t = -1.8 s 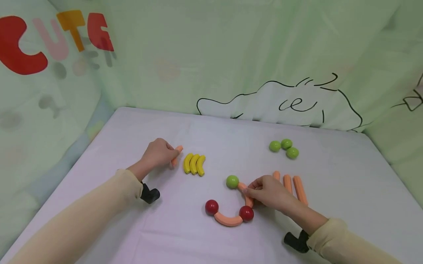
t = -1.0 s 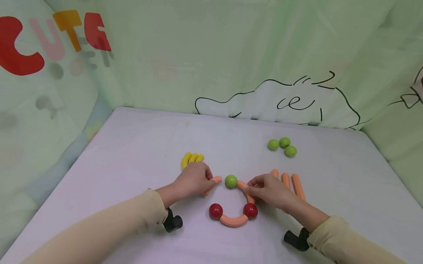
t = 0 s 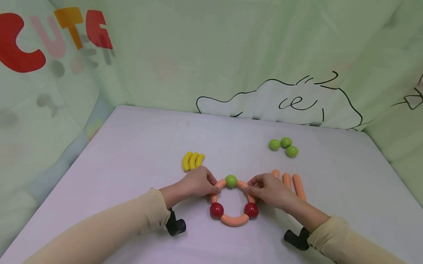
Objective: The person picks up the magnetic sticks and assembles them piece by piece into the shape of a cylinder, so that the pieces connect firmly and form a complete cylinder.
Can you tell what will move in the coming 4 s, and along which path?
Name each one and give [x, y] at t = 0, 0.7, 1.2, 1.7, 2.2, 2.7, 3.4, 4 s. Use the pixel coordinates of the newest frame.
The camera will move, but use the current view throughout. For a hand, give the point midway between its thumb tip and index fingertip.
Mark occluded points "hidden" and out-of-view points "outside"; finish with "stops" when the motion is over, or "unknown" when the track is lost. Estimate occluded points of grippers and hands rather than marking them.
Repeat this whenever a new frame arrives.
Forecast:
curved peach magnetic stick: [217, 189] [213, 198] [213, 198] [213, 198] [213, 198] [212, 198] [214, 206] [216, 210]
curved peach magnetic stick: [247, 191] [242, 187] [242, 187] [242, 187] [242, 187] [242, 187] [239, 188] [237, 187]
curved peach magnetic stick: [235, 221] [239, 221] [239, 221] [239, 221] [239, 221] [239, 221] [245, 222] [249, 220]
green magnetic ball: [231, 181] [224, 183] [224, 182] [224, 183] [224, 183] [224, 183] [220, 188] [219, 190]
red magnetic ball: [217, 210] [218, 216] [219, 216] [219, 217] [219, 217] [219, 216] [224, 224] [231, 226]
red magnetic ball: [251, 210] [251, 205] [251, 205] [251, 206] [251, 206] [250, 205] [250, 203] [250, 198]
left hand: [227, 191] [225, 196] [225, 195] [225, 196] [225, 196] [225, 196] [225, 204] [226, 208]
right hand: [256, 190] [253, 187] [253, 188] [252, 187] [253, 188] [263, 201] [260, 202] [260, 197]

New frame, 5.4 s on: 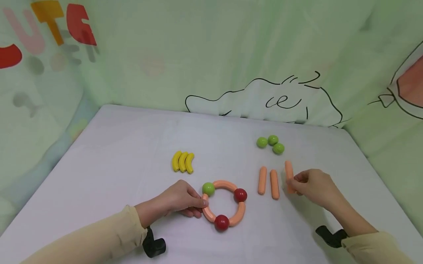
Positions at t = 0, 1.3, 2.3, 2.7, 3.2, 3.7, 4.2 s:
curved peach magnetic stick: [206, 208] [206, 207] [206, 207] [206, 207] [205, 201] [207, 192] [210, 189]
curved peach magnetic stick: [225, 184] [225, 184] [225, 184] [226, 184] [231, 187] [237, 196] [238, 201]
curved peach magnetic stick: [239, 215] [239, 215] [239, 215] [239, 214] [232, 221] [223, 226] [218, 226]
green magnetic ball: [208, 188] [208, 188] [208, 188] [209, 187] [214, 185] [222, 185] [225, 187]
red magnetic ball: [221, 223] [221, 223] [221, 223] [220, 223] [213, 220] [205, 214] [202, 211]
red magnetic ball: [240, 195] [240, 195] [240, 195] [240, 195] [241, 203] [240, 215] [237, 221]
straight peach magnetic stick: [290, 177] [227, 214] [227, 214] [225, 213] [217, 211] [209, 202] [207, 198]
left hand: [216, 206] [216, 206] [216, 206] [216, 205] [214, 202] [214, 199] [212, 197]
right hand: [295, 182] [235, 221] [247, 198] [249, 192] [251, 203] [252, 217] [251, 200]

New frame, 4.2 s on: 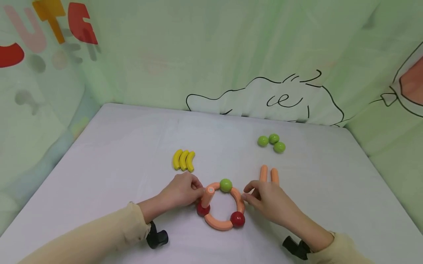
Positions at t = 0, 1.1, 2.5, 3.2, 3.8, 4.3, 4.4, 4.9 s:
curved peach magnetic stick: [210, 188] [219, 185] stops
curved peach magnetic stick: [239, 199] [237, 209] [239, 211] [240, 212] [239, 210] [241, 210] [241, 210] [241, 205]
curved peach magnetic stick: [218, 224] [206, 217] [207, 219] stops
green magnetic ball: [225, 186] [233, 190] stops
red magnetic ball: [203, 209] [201, 195] [203, 197] [203, 199] stops
red magnetic ball: [237, 219] [225, 224] [227, 226] stops
straight peach magnetic stick: [208, 197] [207, 186] [209, 188] [207, 189] stops
right hand: [251, 199] [249, 206] [248, 206] [249, 206] [247, 204] [248, 203] [254, 198] [286, 183]

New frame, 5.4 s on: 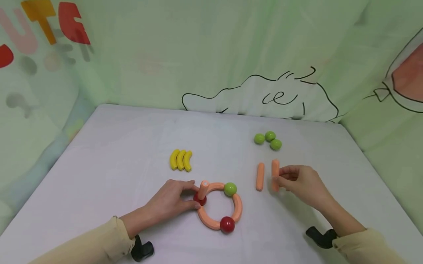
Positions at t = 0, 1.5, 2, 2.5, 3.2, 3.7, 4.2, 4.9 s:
curved peach magnetic stick: [238, 208] [238, 208] [238, 208] [238, 208] [238, 207] [238, 210] [238, 211] [233, 217]
curved peach magnetic stick: [207, 219] [207, 219] [207, 219] [207, 219] [207, 219] [204, 218] [204, 217] [200, 214]
red magnetic ball: [227, 224] [227, 224] [227, 224] [227, 224] [227, 224] [224, 227] [222, 226] [215, 227]
straight peach magnetic stick: [275, 176] [232, 219] [232, 219] [231, 219] [231, 219] [228, 217] [227, 216] [219, 217]
right hand: [283, 178] [239, 222] [239, 222] [241, 220] [245, 200] [246, 198] [242, 189] [244, 194]

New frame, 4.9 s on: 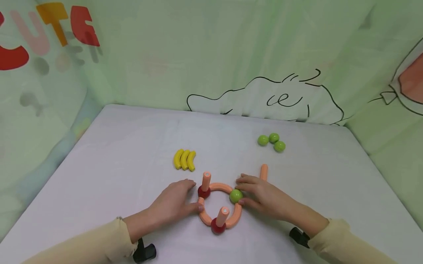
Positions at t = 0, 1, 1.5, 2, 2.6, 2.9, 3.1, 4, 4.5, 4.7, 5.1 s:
curved peach magnetic stick: [221, 187] [229, 193] [231, 194] [235, 199] [235, 199] [237, 203] [237, 207] [236, 211] stops
curved peach magnetic stick: [235, 216] [230, 227] [225, 226] [218, 225] [217, 225] [212, 223] [208, 220] [205, 216] stops
curved peach magnetic stick: [203, 213] [203, 204] [203, 198] [209, 188] [210, 189] [214, 188] [216, 187] stops
green magnetic ball: [236, 196] [240, 209] [239, 212] [237, 218] [236, 219] [233, 223] [228, 224] [222, 225] stops
red magnetic ball: [204, 192] [212, 189] [216, 186] [223, 187] [223, 187] [228, 189] [230, 190] stops
red magnetic ball: [217, 227] [210, 225] [206, 220] [201, 212] [201, 211] [201, 204] [200, 200] [200, 195] stops
straight peach magnetic stick: [206, 182] [215, 179] [219, 175] [227, 176] [228, 176] [233, 178] [235, 180] [237, 182] stops
straight peach magnetic stick: [222, 216] [215, 215] [210, 209] [204, 200] [204, 200] [204, 194] [204, 190] [204, 185] stops
left hand: [210, 196] [215, 205] [215, 198] [213, 192] [214, 207] [212, 203] [211, 199] [213, 202] [213, 198] stops
right hand: [247, 195] [252, 210] [244, 193] [245, 198] [244, 197] [246, 203] [248, 206] [246, 196] [246, 198] [247, 196] [275, 173]

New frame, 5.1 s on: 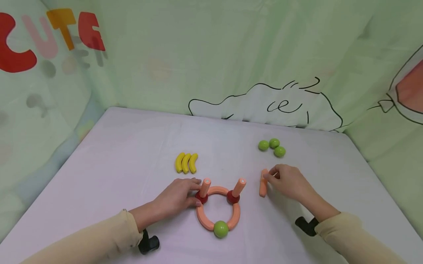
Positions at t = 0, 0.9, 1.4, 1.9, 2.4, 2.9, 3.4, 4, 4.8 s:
straight peach magnetic stick: [263, 183] [263, 186] [238, 217] [227, 218] [225, 221] stops
right hand: [275, 177] [272, 188] [248, 217] [234, 223] [233, 225] [234, 225] [247, 213] [245, 195] [244, 193]

